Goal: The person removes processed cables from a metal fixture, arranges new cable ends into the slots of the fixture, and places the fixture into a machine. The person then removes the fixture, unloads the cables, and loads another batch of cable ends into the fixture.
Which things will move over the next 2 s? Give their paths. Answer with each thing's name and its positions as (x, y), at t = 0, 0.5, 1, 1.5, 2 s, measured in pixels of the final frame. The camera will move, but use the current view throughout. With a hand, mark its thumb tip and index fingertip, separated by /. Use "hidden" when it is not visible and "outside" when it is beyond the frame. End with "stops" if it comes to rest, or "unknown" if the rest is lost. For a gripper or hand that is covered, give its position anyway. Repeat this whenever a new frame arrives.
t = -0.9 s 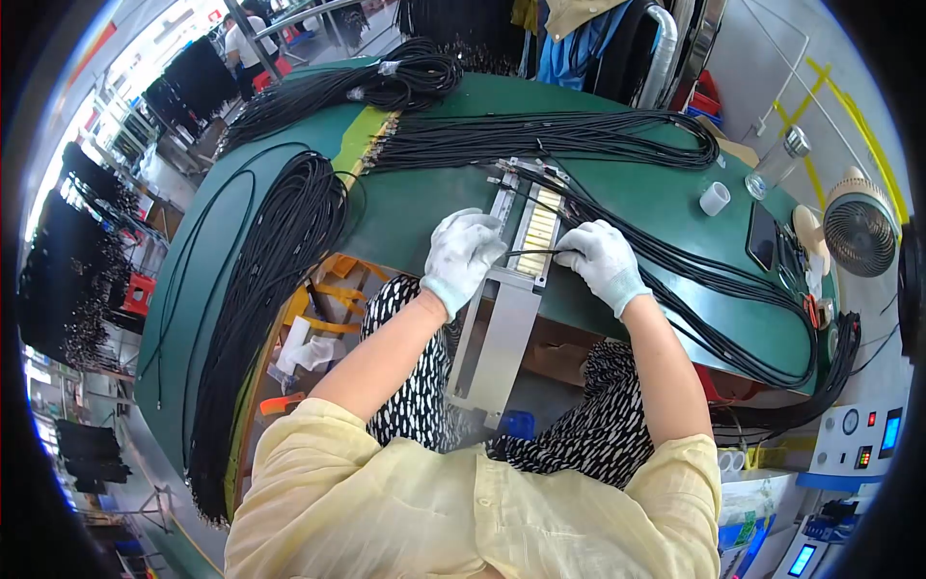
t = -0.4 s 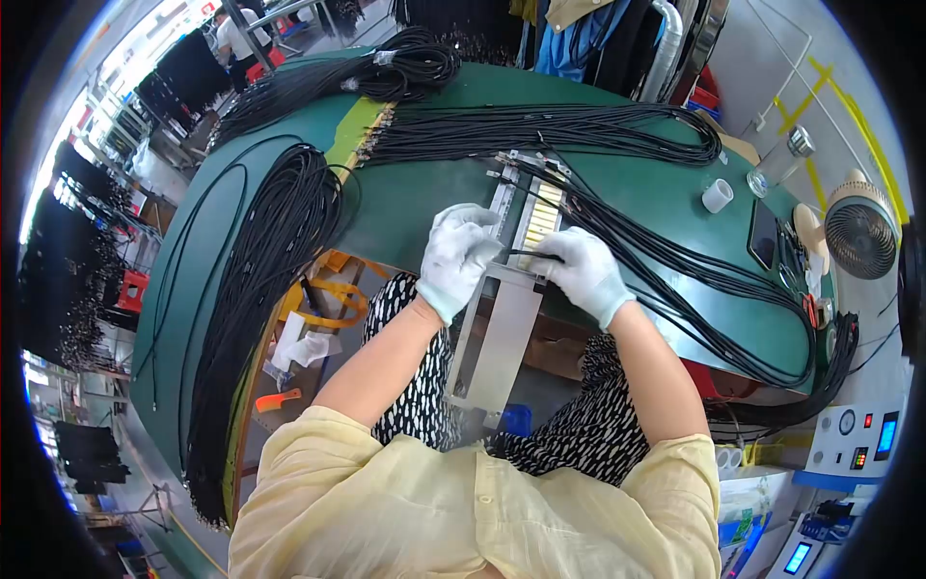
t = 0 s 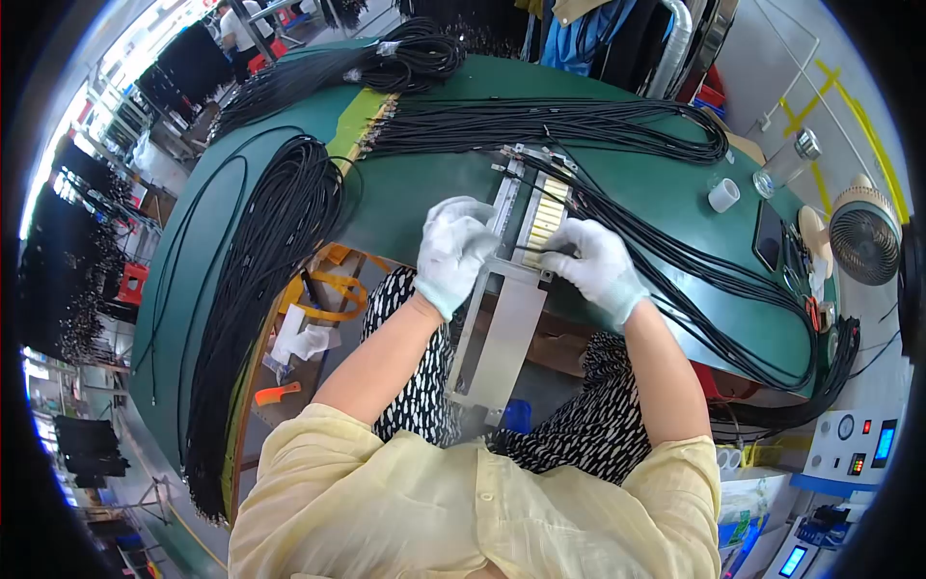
black cable: (538, 250) (536, 253) (542, 257) (556, 271) (527, 250)
left hand: (502, 244)/(489, 246) (484, 235)/(484, 226) (518, 271)/(527, 248) (524, 277)/(532, 262) (513, 246)/(506, 243)
right hand: (545, 263)/(551, 250) (561, 257)/(565, 254) (555, 260)/(559, 257) (582, 249)/(588, 242) (530, 259)/(538, 246)

